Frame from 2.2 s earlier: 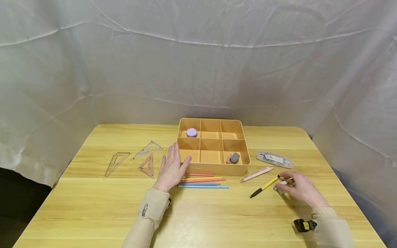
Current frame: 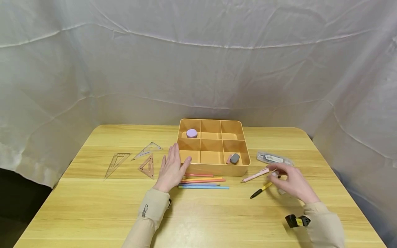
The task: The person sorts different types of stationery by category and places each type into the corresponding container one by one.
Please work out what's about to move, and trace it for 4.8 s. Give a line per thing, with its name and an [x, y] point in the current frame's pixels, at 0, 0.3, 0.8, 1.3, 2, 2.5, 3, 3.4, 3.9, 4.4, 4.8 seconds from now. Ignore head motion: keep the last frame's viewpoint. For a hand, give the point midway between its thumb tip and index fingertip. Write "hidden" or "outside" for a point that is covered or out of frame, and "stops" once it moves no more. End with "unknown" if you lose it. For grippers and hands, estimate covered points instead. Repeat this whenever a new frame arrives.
white and gray eraser: [275, 175] [267, 170] [255, 162] [246, 156] [237, 153] [234, 153] [234, 155] [236, 158] [237, 161] stops
right hand: [269, 172] [262, 169] [251, 161] [243, 156] [233, 154] [231, 154] [231, 156] [236, 156] [253, 160] [269, 171] [276, 180]

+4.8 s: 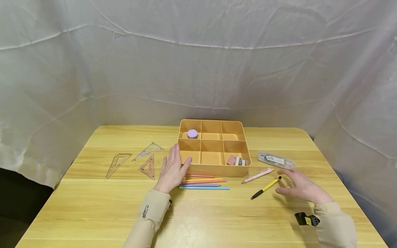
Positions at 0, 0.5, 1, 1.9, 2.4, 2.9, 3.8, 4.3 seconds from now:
small white eraser: hidden hidden hidden hidden hidden hidden [275, 173] [264, 162]
right hand: [277, 181] [279, 187] [277, 188] [277, 186] [276, 184] [275, 185] [271, 169] [264, 159]

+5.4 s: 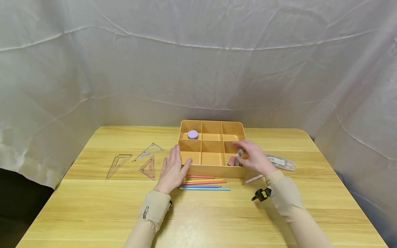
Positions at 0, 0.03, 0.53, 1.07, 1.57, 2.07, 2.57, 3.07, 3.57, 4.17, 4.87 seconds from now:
small white eraser: [240, 153] [239, 153] [235, 154] [231, 156] [227, 157] stops
right hand: [235, 151] [235, 152] [231, 159] [230, 159] [236, 149] [271, 154] [289, 157] [288, 160] [287, 162] [284, 163] [283, 164]

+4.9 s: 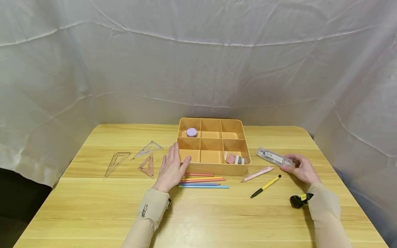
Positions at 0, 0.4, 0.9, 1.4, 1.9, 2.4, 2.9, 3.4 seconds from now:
clear plastic compass case: [276, 158] [276, 157] [277, 158] [279, 154] [273, 142] [261, 135] [252, 135] [245, 133]
right hand: [282, 162] [283, 162] [283, 162] [286, 158] [281, 145] [270, 137] [261, 135] [254, 133]

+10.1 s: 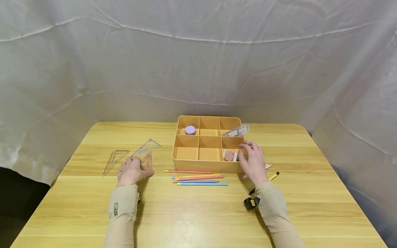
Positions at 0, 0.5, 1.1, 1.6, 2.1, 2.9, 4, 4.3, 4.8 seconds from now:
pink transparent triangle ruler: [148, 162] [147, 161] [149, 157] [151, 146] [166, 144] [176, 152] [179, 155] stops
left hand: [149, 172] [150, 171] [147, 157] [149, 141] [163, 140] [171, 146] [176, 150] stops

